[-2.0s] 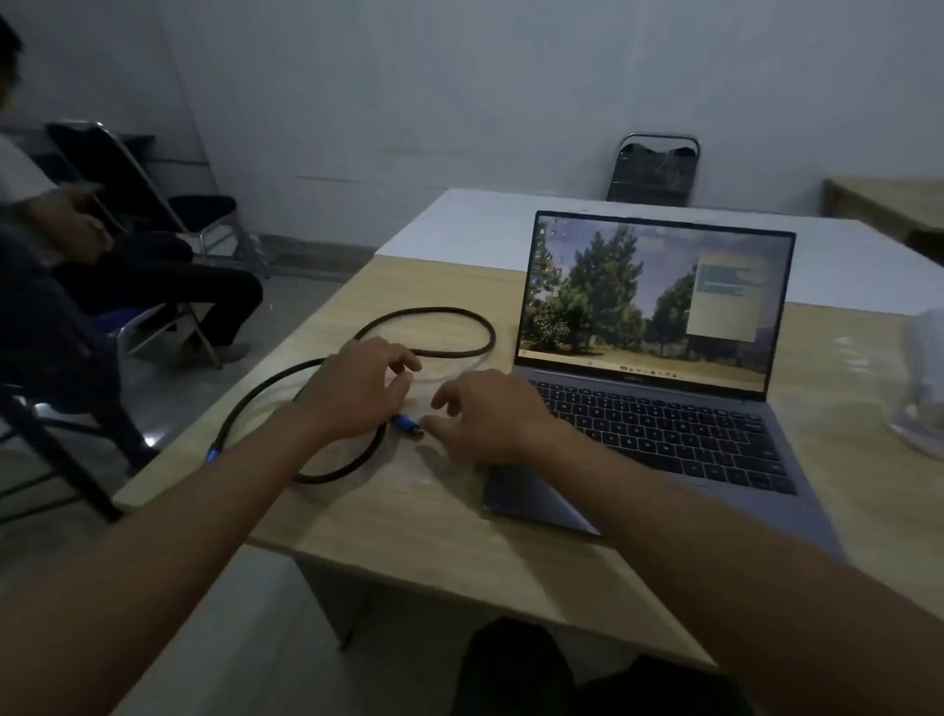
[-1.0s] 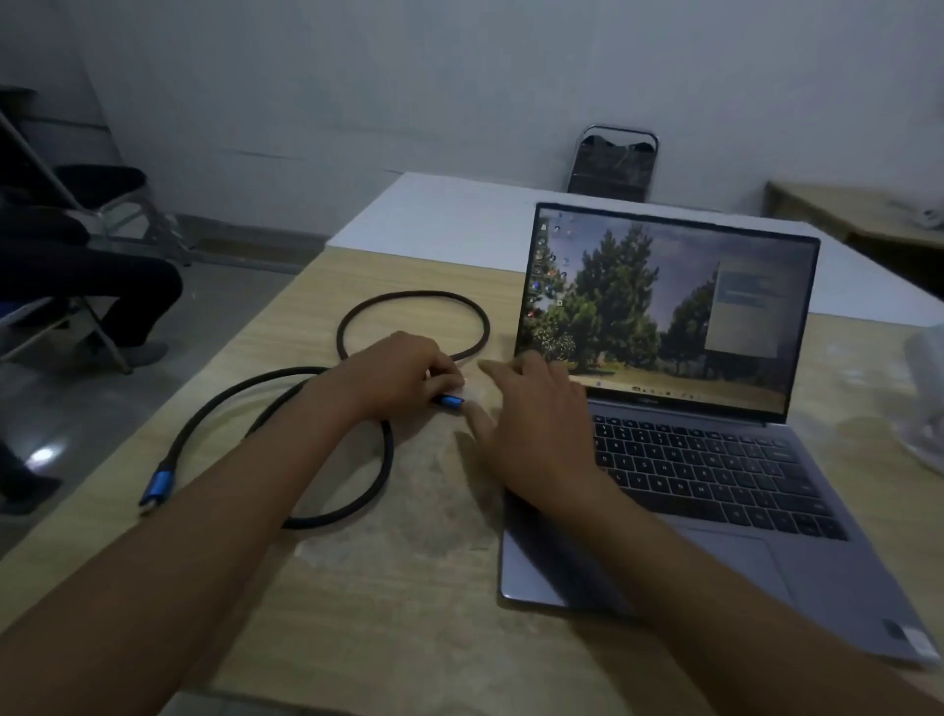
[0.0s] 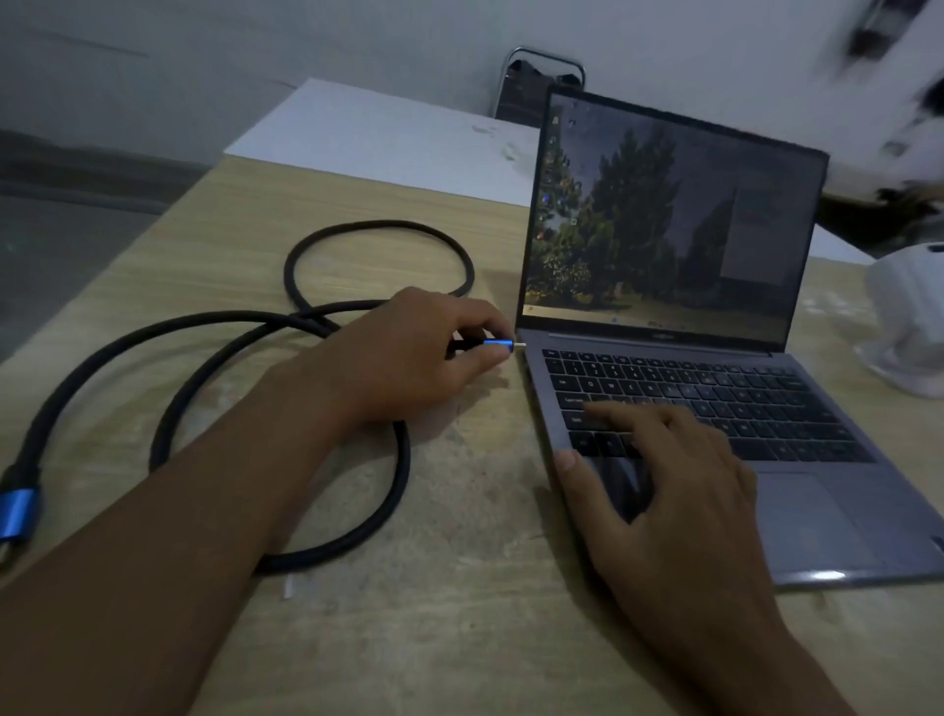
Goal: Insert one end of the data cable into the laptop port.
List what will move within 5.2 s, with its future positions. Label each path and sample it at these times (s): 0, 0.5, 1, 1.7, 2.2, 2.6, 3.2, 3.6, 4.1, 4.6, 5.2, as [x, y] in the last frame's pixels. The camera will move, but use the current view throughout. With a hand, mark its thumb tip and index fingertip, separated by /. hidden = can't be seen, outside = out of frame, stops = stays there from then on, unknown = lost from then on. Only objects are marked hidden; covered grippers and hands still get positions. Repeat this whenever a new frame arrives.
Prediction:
left hand: [506, 344]/[517, 336] [498, 359]/[510, 355] [514, 370]/[522, 353] [518, 372]/[527, 354] [521, 367]/[527, 353] [521, 371]/[528, 359] [521, 374]/[528, 358] [521, 371]/[526, 355] [525, 370]/[531, 353] [513, 382]/[508, 364] [513, 381]/[514, 365]
right hand: [558, 466]/[578, 409] [562, 463]/[573, 417] [563, 465]/[566, 416] [562, 470]/[562, 421] [564, 472]/[562, 424] stops

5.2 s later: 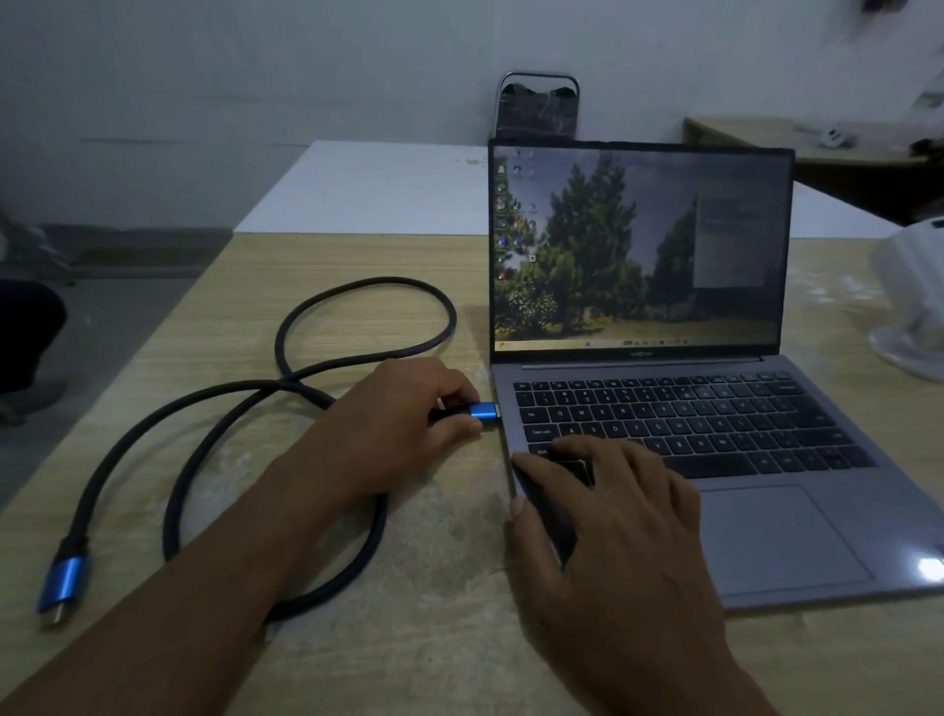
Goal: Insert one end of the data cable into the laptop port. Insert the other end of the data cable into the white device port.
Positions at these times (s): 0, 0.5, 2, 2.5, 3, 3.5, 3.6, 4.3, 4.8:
black data cable with blue connectors: [288, 381] [289, 382] [297, 381] [302, 378] [297, 382] [478, 510] [484, 508] [584, 575] [464, 185]
left hand: [481, 418]/[483, 402] [483, 419]/[486, 394] [490, 422]/[489, 394] [193, 425]/[100, 424] [225, 307]/[248, 336] [479, 236]/[529, 278] [469, 236]/[527, 271] [511, 651]/[482, 576] [299, 61]/[299, 25]
right hand: [516, 512]/[520, 463] [518, 513]/[523, 466] [516, 505]/[516, 460] [474, 490]/[469, 434] [412, 437]/[395, 465] [435, 290]/[433, 337] [435, 247]/[428, 320] outside/[702, 27] outside

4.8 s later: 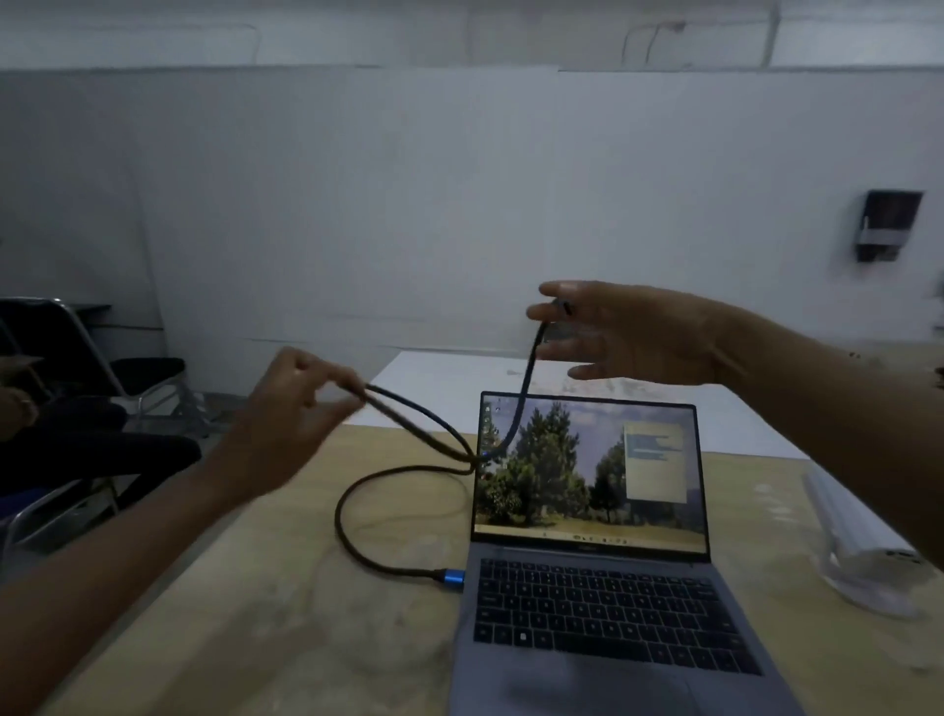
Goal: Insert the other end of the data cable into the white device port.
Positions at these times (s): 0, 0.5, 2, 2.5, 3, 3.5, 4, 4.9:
black data cable with blue connectors: [428, 440] [451, 330] [705, 472] [718, 600] [756, 605] [763, 628] stops
left hand: [359, 400]/[361, 390] [430, 246]/[436, 250] [765, 351]/[775, 357] [828, 480]/[813, 452] [901, 476]/[834, 504] [903, 505]/[871, 530] [901, 510]/[878, 533] [900, 520]/[880, 532]
right hand: [562, 302]/[536, 297] [628, 272]/[650, 237] [910, 515]/[890, 529] outside outside/[921, 604] outside/[918, 603] stops

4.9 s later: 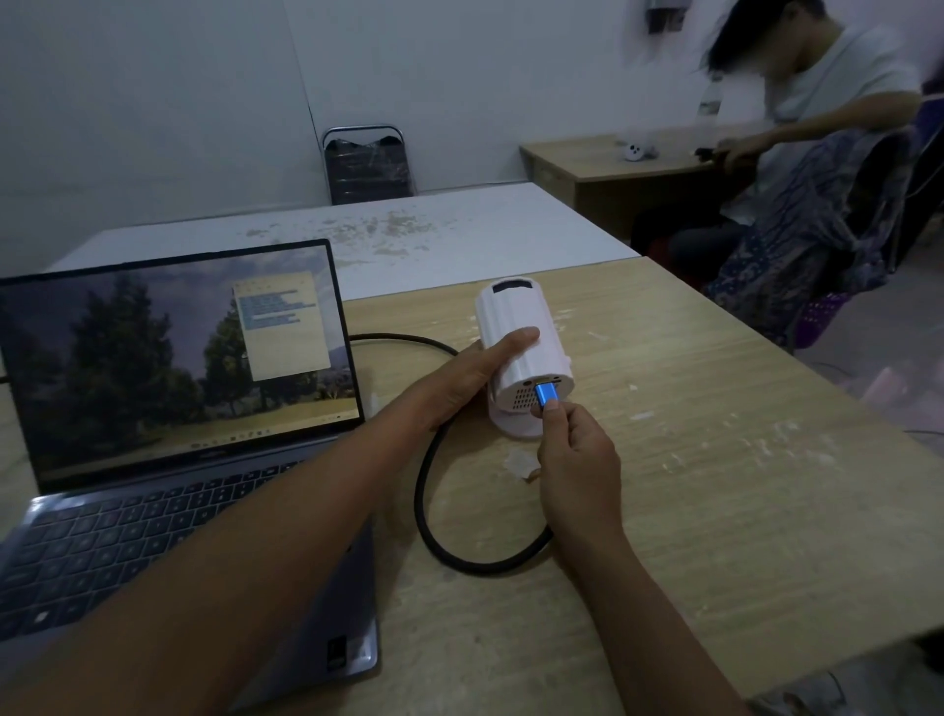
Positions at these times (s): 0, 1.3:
left hand: [533, 334]/[539, 345] [497, 320]/[475, 325]
right hand: [555, 401]/[532, 421] [576, 385]/[584, 401]

